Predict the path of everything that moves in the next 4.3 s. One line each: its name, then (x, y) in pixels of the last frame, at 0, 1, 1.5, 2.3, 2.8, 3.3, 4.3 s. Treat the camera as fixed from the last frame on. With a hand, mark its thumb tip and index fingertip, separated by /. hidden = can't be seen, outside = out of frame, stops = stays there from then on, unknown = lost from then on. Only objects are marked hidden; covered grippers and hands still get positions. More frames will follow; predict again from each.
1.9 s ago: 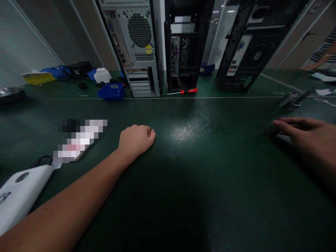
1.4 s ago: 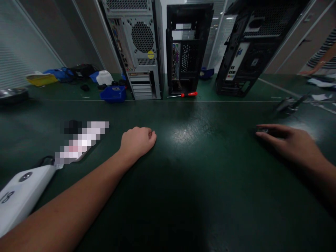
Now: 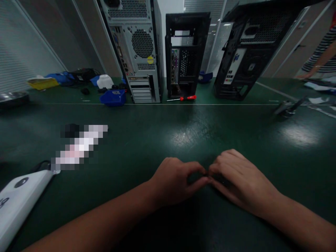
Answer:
small dark metal cylindrical rotor: hidden (277, 140) (287, 139) (289, 139) (291, 138) (285, 139) (284, 138)
left hand: (209, 182)/(205, 177) (161, 138)/(152, 146) stops
right hand: (212, 178)/(212, 179) (279, 130)/(276, 133) unknown

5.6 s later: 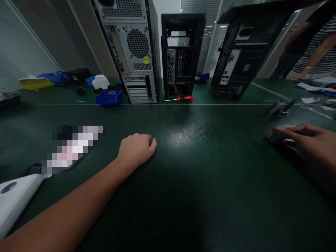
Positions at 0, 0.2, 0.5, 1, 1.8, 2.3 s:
small dark metal cylindrical rotor: (277, 138) (277, 138) (272, 137) (244, 145) (223, 157) hidden
left hand: (157, 139)/(149, 147) (157, 139)/(149, 147) (157, 139)/(150, 147) (180, 151)/(170, 156) (187, 153)/(187, 158) (205, 178)/(207, 174)
right hand: (276, 132)/(283, 131) (278, 133)/(281, 132) (276, 134)/(272, 132) (239, 148)/(235, 140) (216, 163)/(212, 155) (211, 175)/(205, 174)

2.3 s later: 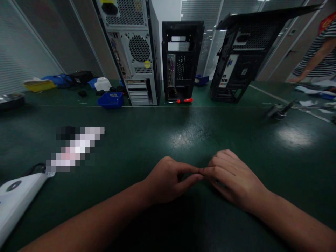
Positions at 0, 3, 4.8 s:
left hand: (200, 179)/(203, 175) (158, 144)/(154, 149) (155, 143)/(151, 150)
right hand: (207, 177)/(201, 176) (281, 133)/(289, 134) (275, 133)/(276, 135)

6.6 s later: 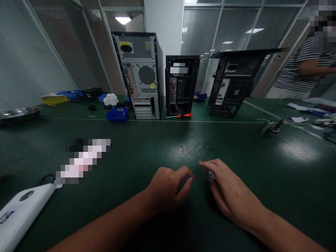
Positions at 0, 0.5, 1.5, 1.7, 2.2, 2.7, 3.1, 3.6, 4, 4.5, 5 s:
small dark metal cylindrical rotor: (212, 174) (238, 165) (270, 154) (270, 154) (270, 155) (272, 154) (270, 154) (266, 154) (265, 152) (263, 149) (201, 180)
left hand: (190, 183)/(191, 181) (197, 192)/(185, 195) (169, 159)/(161, 170) (169, 159)/(161, 170) (169, 159)/(161, 170) (169, 160)/(161, 170) (169, 159)/(161, 170) (169, 159)/(161, 170) (169, 160)/(161, 170) (168, 159)/(161, 169) (193, 185)/(188, 180)
right hand: (212, 183)/(198, 167) (202, 191)/(197, 188) (297, 143)/(289, 143) (283, 146)/(286, 141) (274, 148)/(277, 148) (276, 149)/(279, 149) (272, 149)/(278, 147) (269, 150)/(274, 149) (270, 149)/(269, 149) (259, 152)/(259, 145) (207, 190)/(193, 182)

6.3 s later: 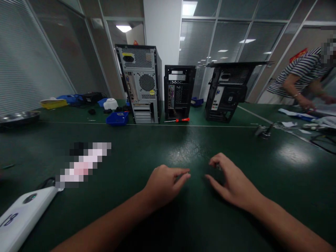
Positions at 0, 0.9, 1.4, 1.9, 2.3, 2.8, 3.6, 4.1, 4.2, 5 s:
small dark metal cylindrical rotor: (218, 166) (244, 159) (254, 157) (246, 155) (257, 153) (261, 155) stops
left hand: (188, 175)/(189, 171) (176, 170)/(167, 181) stops
right hand: (212, 176)/(211, 167) (250, 152)/(246, 152) (270, 146)/(269, 144) (246, 158)/(245, 154) (257, 152)/(260, 152) (264, 150)/(266, 149) (263, 150)/(265, 149) (260, 150)/(264, 150) (260, 151)/(264, 151) (261, 152)/(265, 154)

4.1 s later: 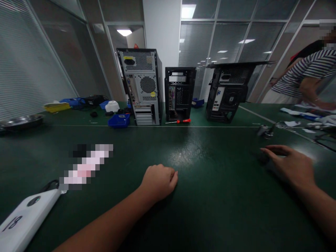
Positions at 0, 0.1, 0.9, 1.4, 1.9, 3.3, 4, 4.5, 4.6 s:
small dark metal cylindrical rotor: (264, 157) (265, 158) (266, 157) (238, 170) (194, 190) hidden (260, 160) stops
left hand: (178, 172)/(169, 183) (178, 172)/(169, 183) (178, 172)/(169, 182) (179, 172)/(171, 180) (187, 192)/(183, 188) (180, 173)/(171, 181) stops
right hand: (264, 150)/(268, 150) (264, 151)/(268, 151) (265, 152)/(269, 154) (241, 159)/(236, 148) (200, 198)/(191, 185) (238, 158)/(236, 157) (265, 153)/(266, 148) (264, 155)/(262, 152) (263, 157)/(262, 153)

